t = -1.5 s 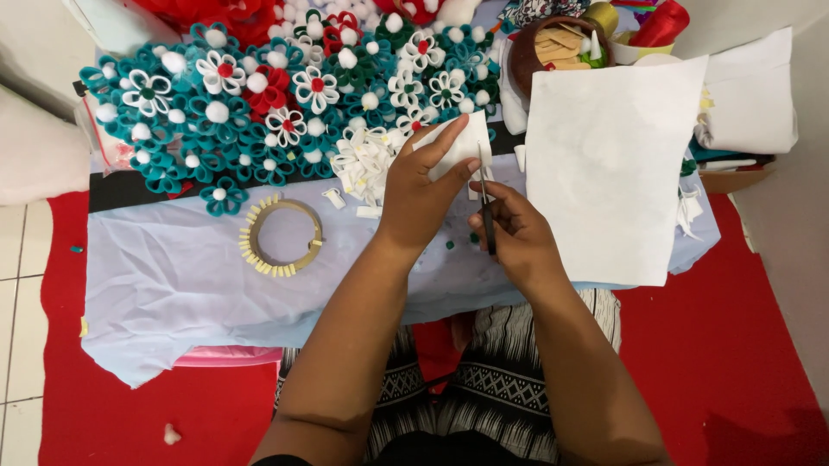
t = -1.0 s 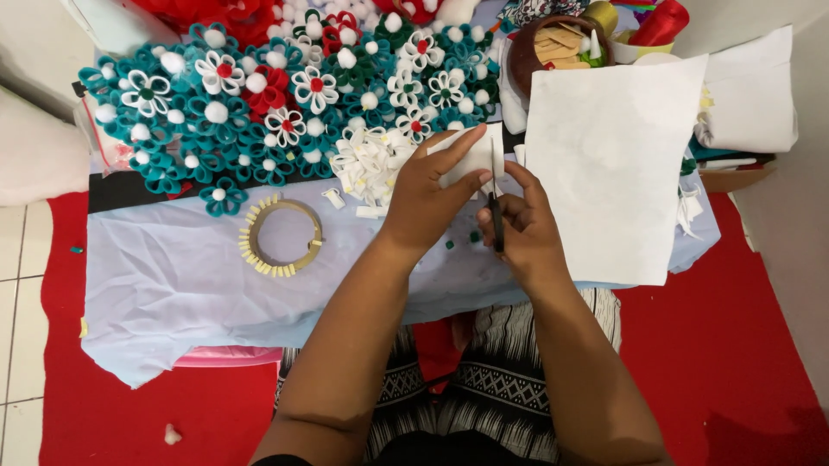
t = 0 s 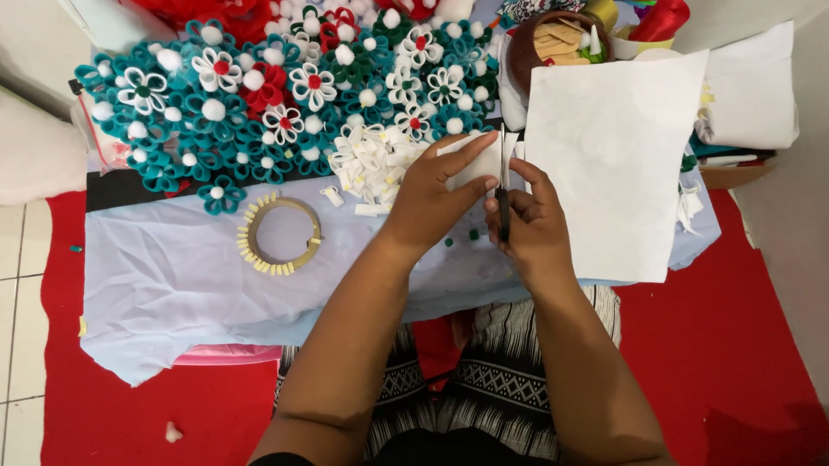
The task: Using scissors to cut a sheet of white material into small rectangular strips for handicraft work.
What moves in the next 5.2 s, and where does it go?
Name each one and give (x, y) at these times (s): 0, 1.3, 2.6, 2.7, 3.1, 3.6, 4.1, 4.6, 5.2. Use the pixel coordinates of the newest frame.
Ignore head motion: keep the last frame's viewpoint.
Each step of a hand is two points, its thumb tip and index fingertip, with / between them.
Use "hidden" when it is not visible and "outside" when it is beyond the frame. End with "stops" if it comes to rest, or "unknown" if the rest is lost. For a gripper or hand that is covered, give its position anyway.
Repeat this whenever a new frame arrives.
black-handled scissors: (503, 190) (484, 204) (489, 192) (490, 192) (496, 188) (500, 191) (558, 167) (539, 172) (546, 171)
small folded white felt piece: (471, 160) (455, 146) (467, 152) (466, 152) (477, 160) (460, 151) (474, 162) (489, 190) (492, 183)
left hand: (497, 182)/(496, 134) (480, 159)/(469, 123) (489, 171)/(482, 124) (488, 171)/(483, 123) (497, 180)/(497, 132) (474, 162)/(478, 117) (489, 168)/(474, 95) (493, 192)/(505, 153) (480, 170)/(509, 177)
right hand: (488, 198)/(507, 163) (470, 218)/(479, 191) (476, 207)/(502, 158) (476, 208)/(502, 162) (482, 200)/(507, 156) (483, 200)/(500, 170) (532, 181)/(554, 149) (510, 193)/(552, 170) (517, 188)/(558, 173)

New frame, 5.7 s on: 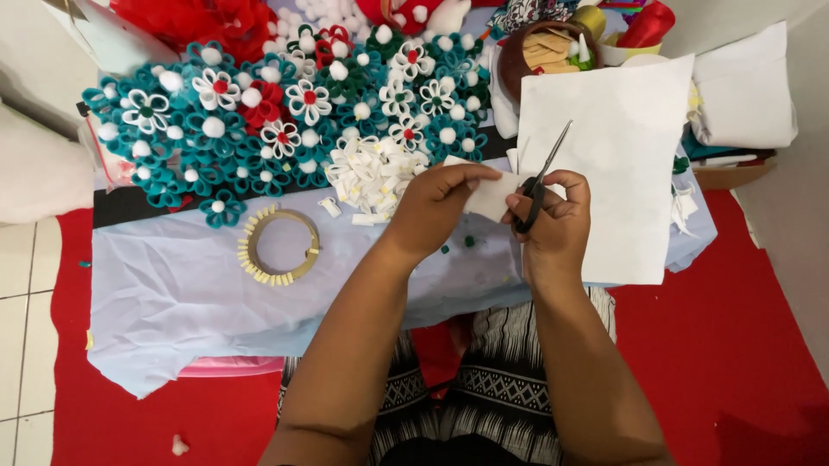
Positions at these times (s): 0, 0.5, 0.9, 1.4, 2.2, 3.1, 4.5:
black-handled scissors: (540, 177) (476, 209) (499, 199) (488, 205) (486, 205) (494, 200) (483, 214)
small folded white felt piece: (488, 192) (430, 142) (439, 143) (448, 149) (449, 149) (464, 160) (442, 146)
left hand: (469, 180)/(496, 171) (443, 147)/(441, 129) (465, 156)/(451, 127) (475, 164)/(461, 129) (476, 165)/(460, 128) (489, 180)/(479, 141) (452, 160)/(451, 114)
right hand: (510, 194)/(551, 181) (459, 228)/(483, 204) (485, 213)/(505, 193) (473, 225)/(492, 201) (471, 224)/(490, 201) (477, 218)/(506, 172) (469, 228)/(482, 204)

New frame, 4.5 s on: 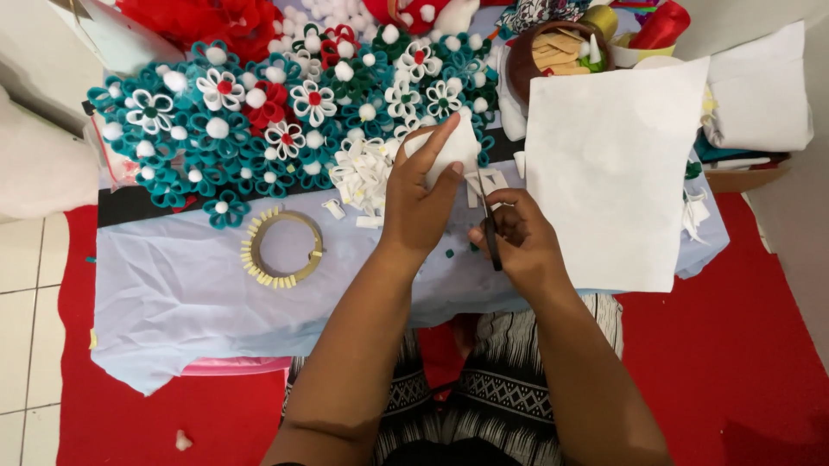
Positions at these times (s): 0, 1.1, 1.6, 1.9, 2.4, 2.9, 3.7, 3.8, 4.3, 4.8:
black-handled scissors: (487, 216) (489, 207) (488, 204) (497, 201) (499, 200) (503, 198) (533, 188) (539, 185) (552, 183) (556, 175)
small folded white felt piece: (446, 148) (455, 155) (453, 154) (469, 165) (470, 170) (461, 169) (485, 188) (492, 200) (501, 205) (505, 196)
left hand: (456, 162)/(455, 115) (477, 175)/(467, 119) (476, 175)/(467, 120) (489, 190)/(480, 128) (489, 194)/(484, 130) (464, 184)/(486, 136) (503, 206)/(506, 133) (508, 222)/(520, 148) (496, 201)/(525, 162) (488, 197)/(517, 192)
right hand: (472, 230)/(486, 206) (476, 226)/(486, 200) (477, 226)/(487, 198) (480, 221)/(505, 173) (481, 217)/(511, 159) (488, 214)/(511, 170) (501, 206)/(538, 174) (505, 203)/(542, 176) (521, 197)/(561, 175) (526, 188)/(565, 169)

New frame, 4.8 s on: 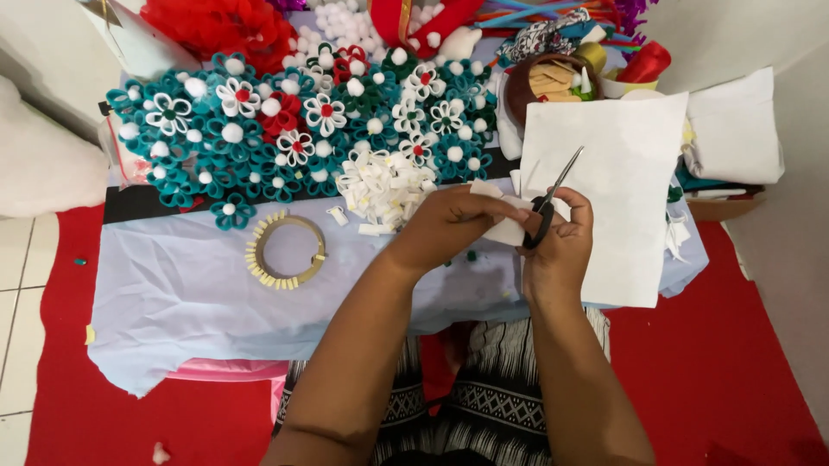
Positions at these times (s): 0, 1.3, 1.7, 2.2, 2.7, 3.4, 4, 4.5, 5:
black-handled scissors: (549, 197) (494, 222) (484, 225) (490, 223) (490, 221) (491, 222) (496, 220) stops
small folded white felt piece: (503, 214) (456, 167) (452, 162) (458, 172) (462, 173) (468, 181) (472, 190) (473, 189) (464, 188)
left hand: (488, 214)/(515, 210) (468, 177)/(470, 142) (469, 176)/(464, 135) (475, 191)/(469, 144) (475, 192)/(470, 142) (483, 206)/(477, 149) (491, 214)/(492, 156) (492, 213)/(492, 153) (467, 198)/(486, 158)
right hand: (522, 207)/(558, 192) (476, 236)/(501, 220) (468, 243)/(492, 223) (474, 239)/(496, 221) (474, 239)/(495, 220) (475, 237)/(501, 199) (479, 233)/(506, 192) (479, 231)/(503, 190) (481, 225)/(499, 197)

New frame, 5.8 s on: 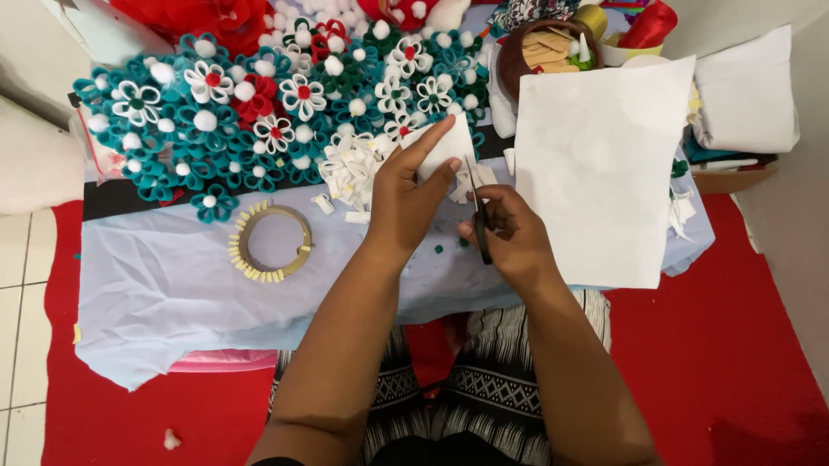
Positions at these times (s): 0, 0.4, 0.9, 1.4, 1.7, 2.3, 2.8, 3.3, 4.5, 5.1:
black-handled scissors: (477, 211) (480, 210) (477, 206) (486, 204) (484, 201) (489, 198) (496, 202) (485, 209) (522, 198) (476, 210)
small folded white felt piece: (440, 146) (448, 156) (445, 154) (460, 167) (458, 163) (462, 169) (450, 164) (449, 170) (462, 155) (439, 142)
left hand: (452, 165)/(449, 121) (464, 172)/(454, 124) (461, 169)/(450, 121) (478, 184)/(469, 127) (475, 181)/(464, 123) (480, 186)/(478, 131) (460, 159)/(447, 94) (460, 157)/(448, 101) (467, 167)/(479, 143) (452, 157)/(437, 114)
right hand: (459, 226)/(470, 199) (463, 224)/(472, 198) (464, 222)/(469, 197) (468, 219)/(493, 172) (468, 218)/(493, 173) (472, 210)/(493, 171) (479, 213)/(499, 171) (473, 228)/(481, 189) (502, 195)/(517, 170) (458, 225)/(470, 190)

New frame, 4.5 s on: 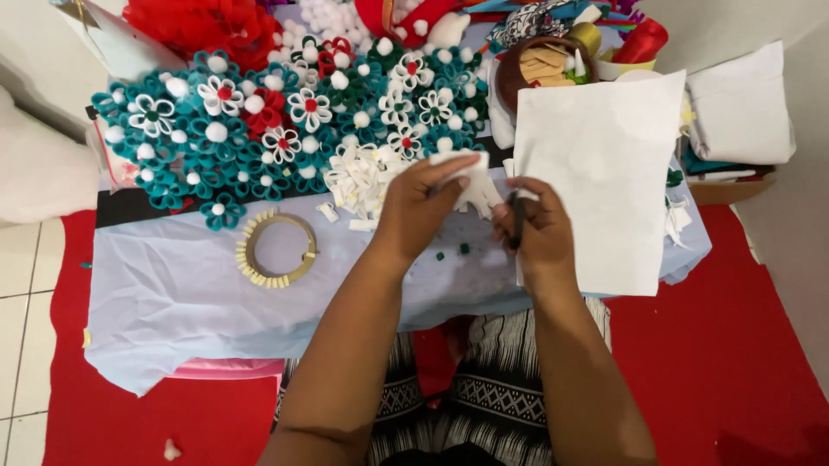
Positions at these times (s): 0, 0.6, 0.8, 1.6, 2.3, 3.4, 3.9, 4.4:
black-handled scissors: (517, 211) (472, 222) (473, 219) (473, 216) (485, 211) (493, 206) (496, 203) (568, 183)
small folded white felt piece: (459, 170) (436, 157) (438, 160) (439, 159) (458, 175) (467, 179) (469, 179) (459, 169)
left hand: (463, 181)/(474, 158) (449, 171)/(434, 131) (455, 175)/(440, 130) (457, 177)/(440, 130) (473, 192)/(463, 147) (490, 202)/(484, 156) (486, 198)/(482, 155) (466, 173)/(464, 122)
right hand: (497, 208)/(512, 184) (455, 237)/(466, 204) (456, 236)/(467, 203) (457, 234)/(468, 200) (464, 227)/(488, 184) (470, 220)/(499, 173) (476, 213)/(498, 174) (555, 181)/(596, 170)

